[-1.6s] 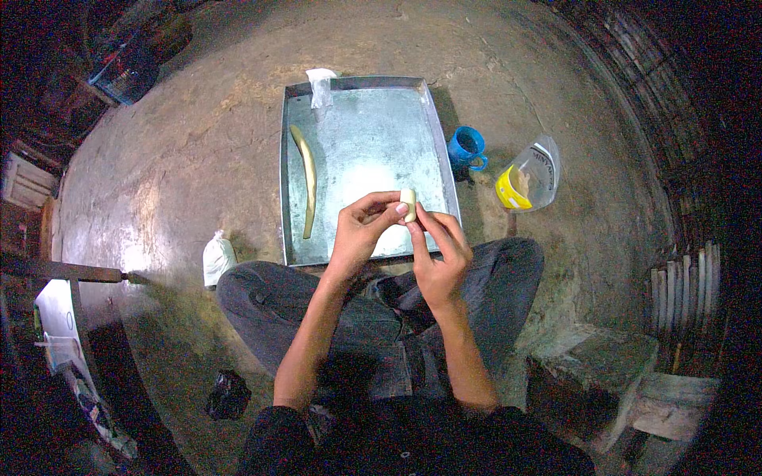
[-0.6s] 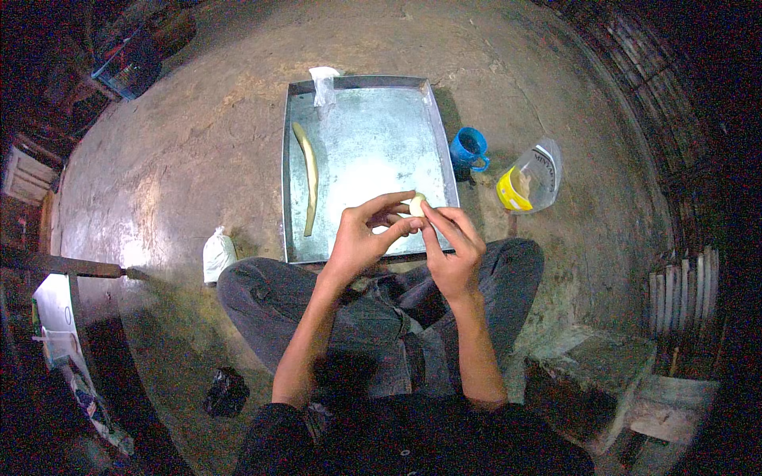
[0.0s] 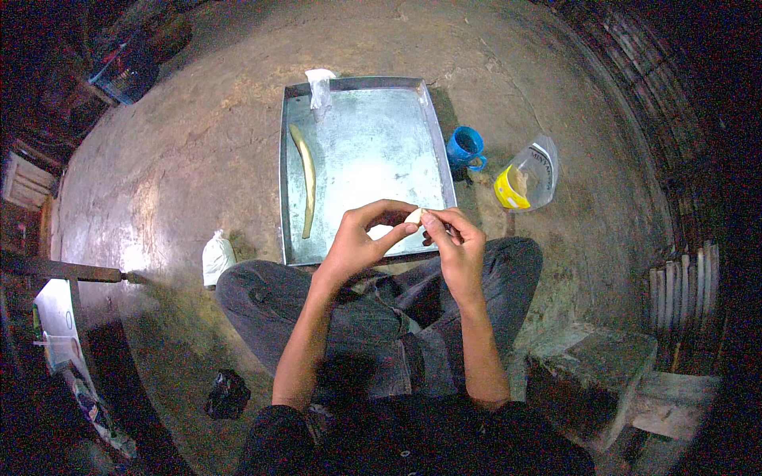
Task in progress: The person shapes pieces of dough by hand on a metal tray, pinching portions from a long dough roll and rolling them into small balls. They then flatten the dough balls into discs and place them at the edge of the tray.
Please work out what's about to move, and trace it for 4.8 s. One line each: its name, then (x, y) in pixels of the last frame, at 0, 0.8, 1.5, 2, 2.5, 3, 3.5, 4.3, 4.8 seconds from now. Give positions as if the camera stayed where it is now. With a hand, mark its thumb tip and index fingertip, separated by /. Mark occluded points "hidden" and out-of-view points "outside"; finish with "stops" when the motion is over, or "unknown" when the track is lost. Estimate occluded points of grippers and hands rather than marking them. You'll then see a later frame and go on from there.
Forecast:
left hand: (414, 227)/(411, 211) (415, 214)/(415, 210) (417, 220)/(419, 207) (416, 223)/(421, 215) (417, 227)/(419, 216) (418, 228)/(420, 219) (419, 228)/(419, 217) (417, 225)/(419, 213) (421, 232)/(420, 223)
right hand: (427, 217)/(421, 213) (430, 220)/(434, 207) (429, 227)/(427, 208) (435, 232)/(428, 212) (432, 235)/(423, 217) (432, 235)/(426, 217) (430, 232)/(425, 216) (431, 226)/(424, 213) (436, 238)/(427, 224)

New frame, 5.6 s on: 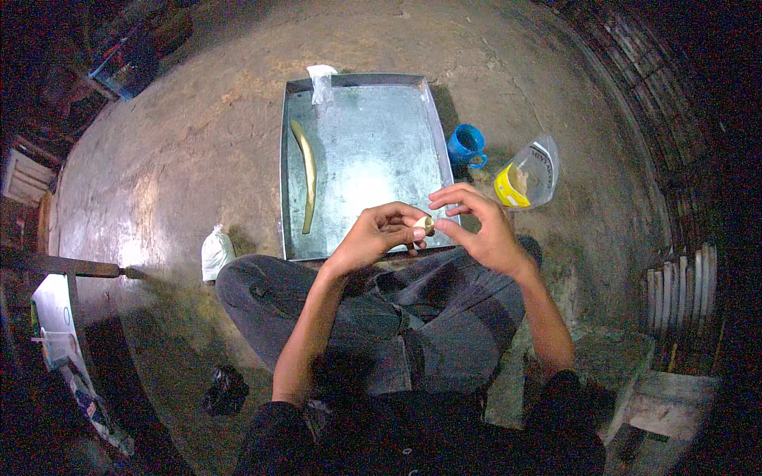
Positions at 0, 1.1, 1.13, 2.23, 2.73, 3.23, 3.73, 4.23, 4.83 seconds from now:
small pale dough piece: (424, 225) (422, 222) (421, 222) (405, 197) (411, 205) (417, 203) stops
left hand: (423, 231)/(425, 220) (420, 227)/(425, 218) (420, 228)/(425, 219) (409, 200)/(407, 192) (402, 202)/(404, 189) (411, 208)/(407, 190) (405, 205)/(403, 191) (392, 194)/(391, 182) (404, 208)/(402, 192)
right hand: (439, 227)/(436, 216) (441, 232)/(432, 219) (441, 232)/(432, 219) (414, 217)/(417, 200) (405, 216)/(414, 198) (421, 212)/(422, 195) (422, 206)/(421, 190) stops

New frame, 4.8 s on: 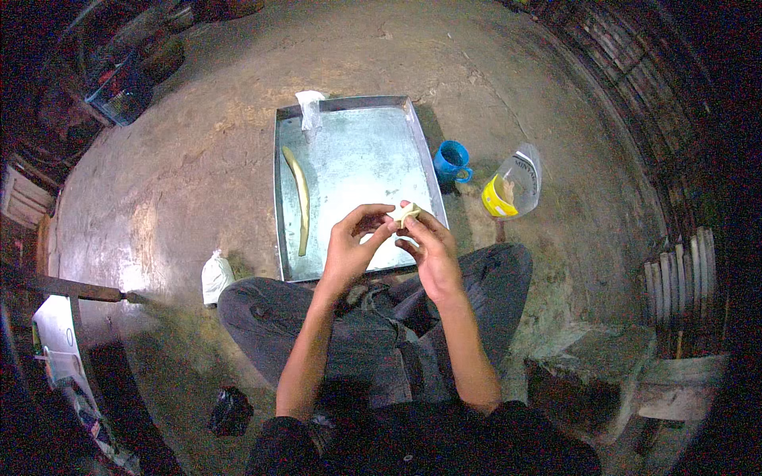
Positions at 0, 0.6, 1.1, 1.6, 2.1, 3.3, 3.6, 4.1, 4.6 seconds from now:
small pale dough piece: (405, 215) (389, 230) (384, 241) (360, 246) (365, 247) (362, 243) (356, 256) stops
left hand: (394, 225)/(391, 210) (370, 202)/(408, 197) (340, 197)/(384, 179) (339, 200)/(376, 178) (329, 203)/(383, 180) (315, 200)/(370, 177) (292, 206)/(366, 169) (288, 205)/(363, 169) (289, 205)/(358, 168)
right hand: (408, 220)/(404, 206) (397, 243)/(393, 227) (400, 254)/(399, 234) (382, 260)/(378, 224) (376, 260)/(382, 233) (365, 256)/(367, 229) (362, 271)/(371, 237) (352, 272)/(358, 243) (352, 270)/(360, 241)

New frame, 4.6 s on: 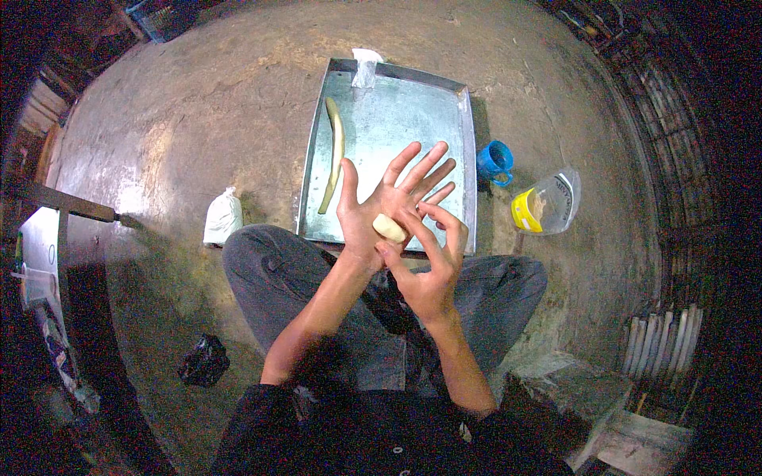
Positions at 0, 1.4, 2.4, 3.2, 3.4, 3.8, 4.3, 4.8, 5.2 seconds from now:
small pale dough piece: (389, 228) (385, 223) (384, 224) (384, 220) (381, 222) (381, 218) (412, 213) (419, 230) (430, 215)
left hand: (337, 157)/(419, 141) (333, 158)/(408, 137) (329, 158)/(412, 138) (328, 158)/(408, 136) (329, 157)/(409, 135) (363, 162)/(400, 171) (405, 184)/(412, 180) (413, 243)/(426, 222) (423, 225)/(425, 202)
right hand: (383, 244)/(401, 215) (395, 248)/(411, 220) (367, 264)/(377, 216) (374, 271)/(379, 227) (376, 273)/(388, 225) (387, 236)/(396, 210) (416, 220)/(403, 217) (423, 239)/(410, 235) (432, 237)/(433, 215)

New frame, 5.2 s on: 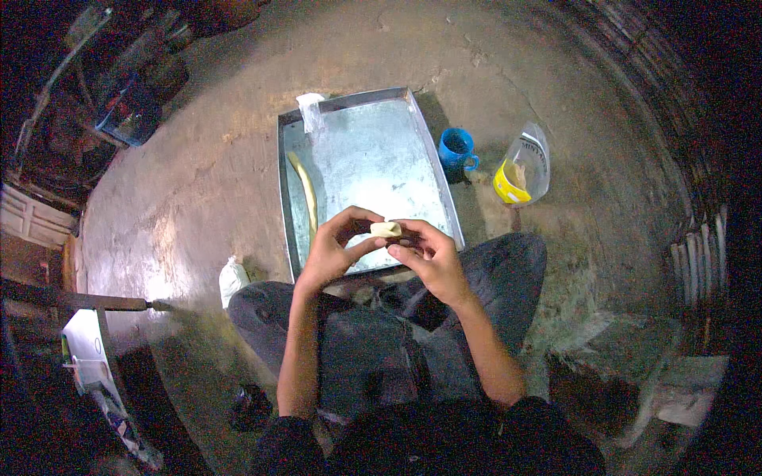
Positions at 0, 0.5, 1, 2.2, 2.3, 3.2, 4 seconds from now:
small pale dough piece: (386, 230) (391, 219) (400, 169) (392, 106) (392, 107) (396, 107) (385, 109)
left hand: (382, 241)/(379, 219) (394, 232)/(382, 209) (288, 176)/(278, 174) (302, 182)/(292, 180) (303, 181)/(293, 179) (304, 176)/(294, 175) (304, 174)/(293, 172)
right hand: (391, 250)/(390, 228) (404, 221)/(392, 214) (401, 165)/(397, 167) (386, 109)/(399, 106) (386, 109)/(398, 107) (393, 111)/(403, 108) (378, 112)/(388, 108)

